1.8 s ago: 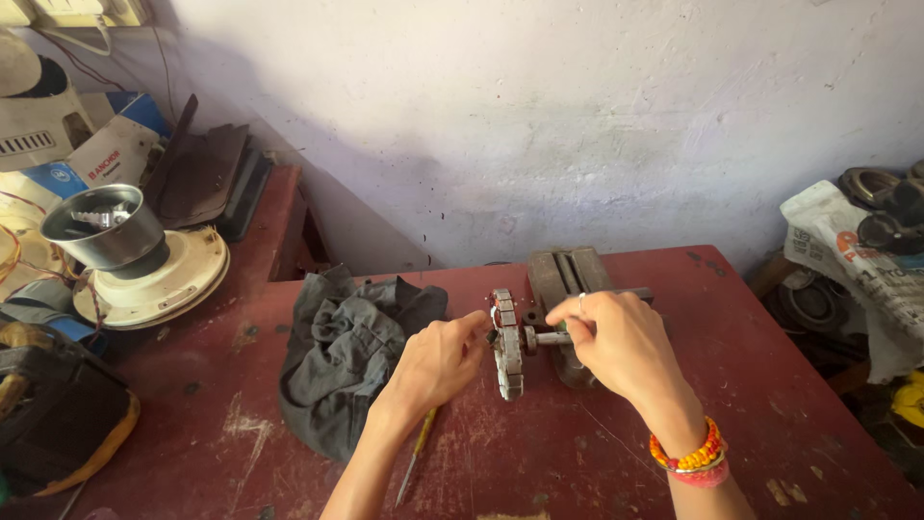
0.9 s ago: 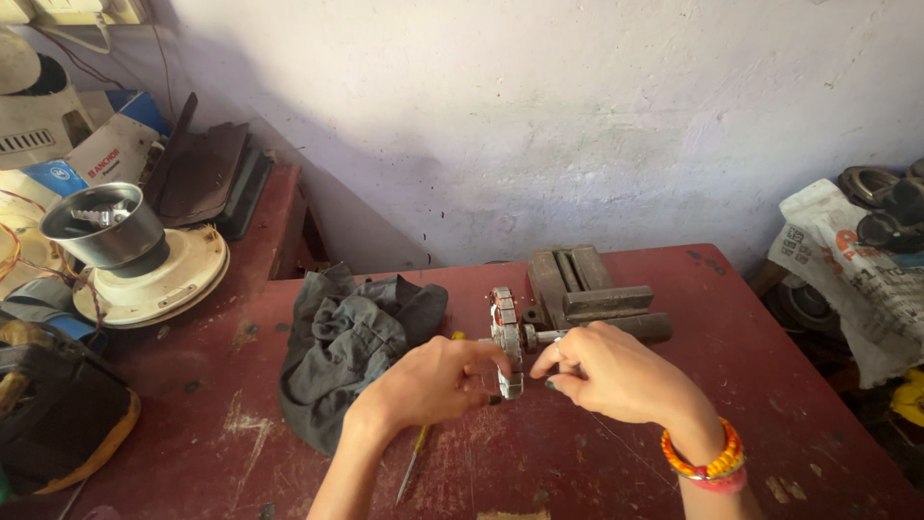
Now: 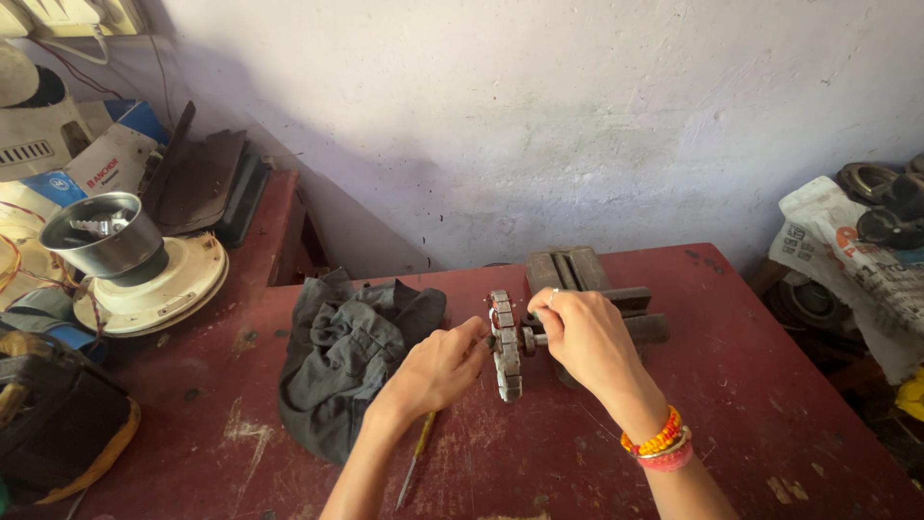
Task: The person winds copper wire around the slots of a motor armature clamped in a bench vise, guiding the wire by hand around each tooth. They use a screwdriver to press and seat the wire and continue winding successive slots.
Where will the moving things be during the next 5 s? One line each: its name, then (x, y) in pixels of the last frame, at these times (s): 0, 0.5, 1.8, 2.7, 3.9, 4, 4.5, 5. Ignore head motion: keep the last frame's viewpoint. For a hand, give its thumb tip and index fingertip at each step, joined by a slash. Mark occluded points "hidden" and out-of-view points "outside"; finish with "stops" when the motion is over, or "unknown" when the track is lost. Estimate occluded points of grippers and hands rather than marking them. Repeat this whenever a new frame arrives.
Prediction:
thin copper wire: (523, 318) (535, 370) (512, 322) (532, 380) (558, 388) (550, 385) (536, 375) (509, 323)
left hand: (483, 344)/(481, 336) (488, 360)/(483, 332) (476, 374)/(482, 356) (519, 428)/(535, 365) (493, 435)/(528, 388) (494, 431)/(520, 385) (490, 413)/(509, 374) (484, 349)/(483, 340)
right hand: (540, 306)/(535, 304) (554, 372)/(544, 371) (529, 317)/(519, 308) (550, 383)/(536, 372) (601, 392)/(580, 387) (586, 391)/(588, 395) (568, 375)/(572, 386) (521, 315)/(512, 305)

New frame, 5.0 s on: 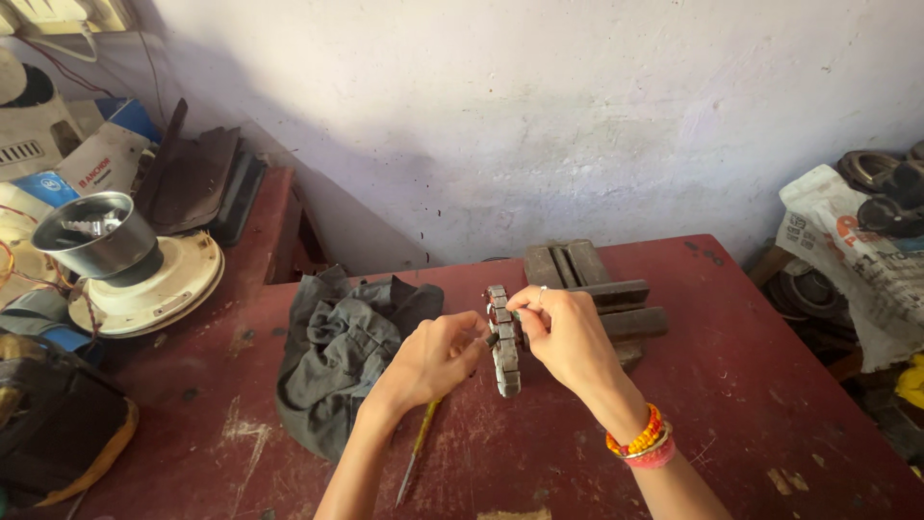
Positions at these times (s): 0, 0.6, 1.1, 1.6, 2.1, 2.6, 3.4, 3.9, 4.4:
thin copper wire: (508, 318) (532, 364) (555, 381) (548, 345) (526, 326) (523, 341) (516, 320) (538, 362) (546, 369)
left hand: (483, 344)/(482, 335) (495, 381)/(512, 336) (491, 423)/(518, 371) (492, 424)/(528, 364) (499, 424)/(524, 379) (491, 387)/(505, 370) (485, 332)/(487, 325) (484, 336)/(478, 320) (515, 395)/(526, 372)
right hand: (519, 310)/(511, 300) (548, 364)/(535, 356) (611, 408)/(617, 413) (585, 314)/(572, 313) (548, 326)/(529, 315) (534, 343)/(529, 334) (535, 314)/(529, 306) (556, 363)/(548, 355) (568, 365)/(555, 358)

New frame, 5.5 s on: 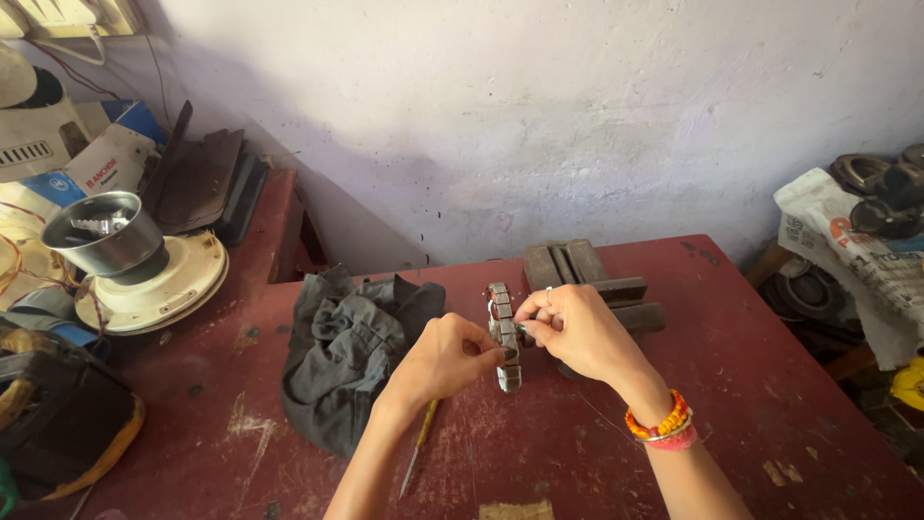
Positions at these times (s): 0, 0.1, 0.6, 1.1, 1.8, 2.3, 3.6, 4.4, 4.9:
thin copper wire: (515, 334) (514, 333) (510, 321) (520, 327) (532, 377) (537, 378) (512, 319) (505, 321) (526, 348)
left hand: (495, 357)/(489, 356) (490, 355)/(491, 354) (484, 347)/(490, 349) (487, 340)/(486, 339) (509, 378)/(522, 351) (524, 380)/(516, 364) (499, 346)/(498, 349) (486, 331)/(491, 343) (481, 346)/(485, 335)
right hand: (531, 326)/(523, 321) (531, 327)/(525, 323) (524, 319)/(525, 317) (536, 328)/(533, 324) (554, 381)/(532, 361) (551, 382)/(531, 362) (522, 314)/(523, 310) (518, 318)/(519, 315) (550, 350)/(546, 352)

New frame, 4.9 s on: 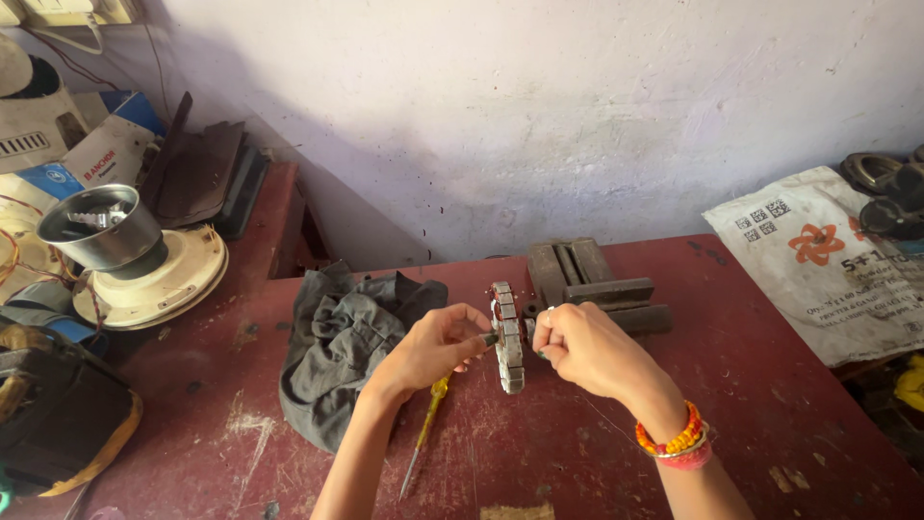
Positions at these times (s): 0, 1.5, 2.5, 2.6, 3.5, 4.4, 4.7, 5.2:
thin copper wire: (528, 347) (518, 318) (525, 327) (525, 332) (526, 404) (752, 384) (690, 378) (759, 396)
left hand: (483, 345)/(487, 333) (483, 390)/(513, 358) (486, 334)/(491, 339) (489, 342)/(495, 342) (523, 402)/(520, 376) (525, 360)/(524, 355) stops
right hand: (553, 349)/(549, 351) (529, 309)/(538, 305) (547, 341)/(542, 330) (541, 335)/(535, 330) (536, 418)/(525, 401) (678, 263)/(657, 259) (586, 198)/(566, 185) (645, 268)/(656, 271)

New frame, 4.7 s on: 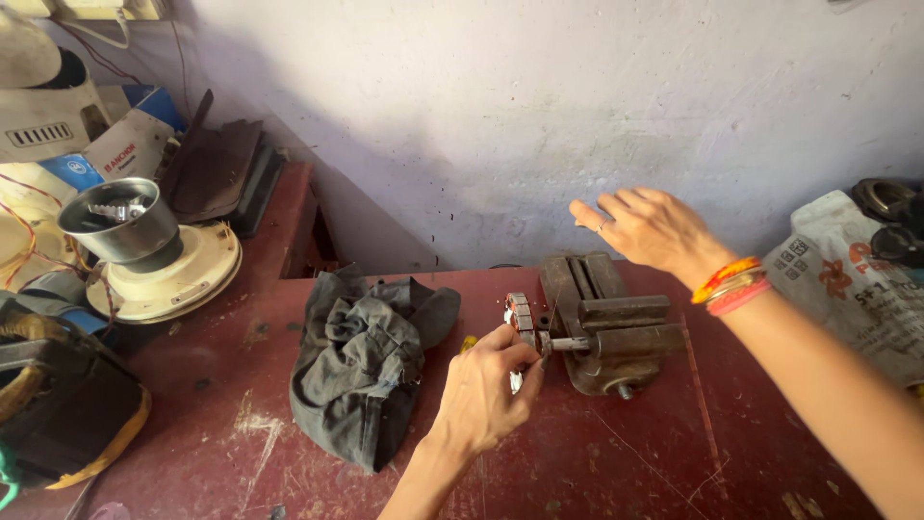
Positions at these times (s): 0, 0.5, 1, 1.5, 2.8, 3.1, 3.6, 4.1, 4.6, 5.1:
thin copper wire: (699, 397) (767, 419) (737, 386) hidden (539, 358) (536, 353) (520, 329) (530, 328) (533, 332) (537, 372)
left hand: (537, 368)/(531, 368) (533, 370)/(528, 368) (533, 367)/(527, 366) (530, 369)/(528, 365) (523, 367)/(521, 361) (520, 367)/(521, 357) (508, 351)/(504, 344) (506, 350)/(506, 328) (493, 350)/(511, 330) (513, 363)/(513, 335)
right hand: (600, 212)/(581, 198) (655, 284)/(666, 288) (650, 169)/(666, 153) (789, 55)/(845, 23) (545, 358)/(522, 313) (553, 353)/(546, 348) (538, 329)/(525, 318) (545, 324)/(539, 316) (552, 342)/(550, 337) (554, 380)/(548, 374)

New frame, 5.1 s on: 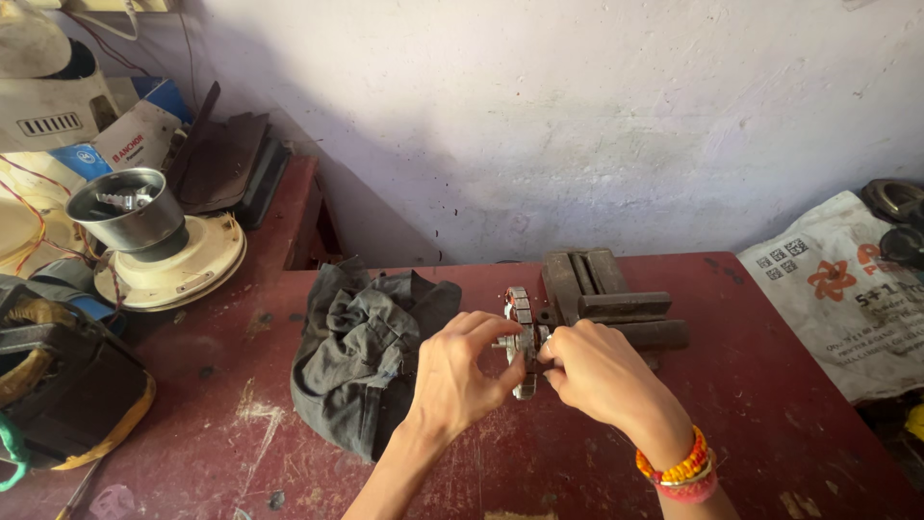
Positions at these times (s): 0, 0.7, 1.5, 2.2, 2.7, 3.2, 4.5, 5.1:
thin copper wire: (537, 367) (553, 367) (530, 341) (529, 330) (536, 366) (546, 373) (529, 323) (539, 350)
left hand: (513, 357)/(514, 330) (533, 384)/(544, 365) (504, 359)/(504, 349) (502, 343)/(500, 336) (518, 377)/(534, 342) (531, 383)/(537, 360) (501, 343)/(497, 336) (495, 348)/(495, 332)
right hand: (554, 376)/(548, 369) (566, 365)/(554, 351) (555, 339)/(545, 330) (552, 333)/(544, 329) (552, 372)/(543, 368) (557, 371)/(545, 366) (555, 321)/(544, 314) (564, 358)/(553, 356)

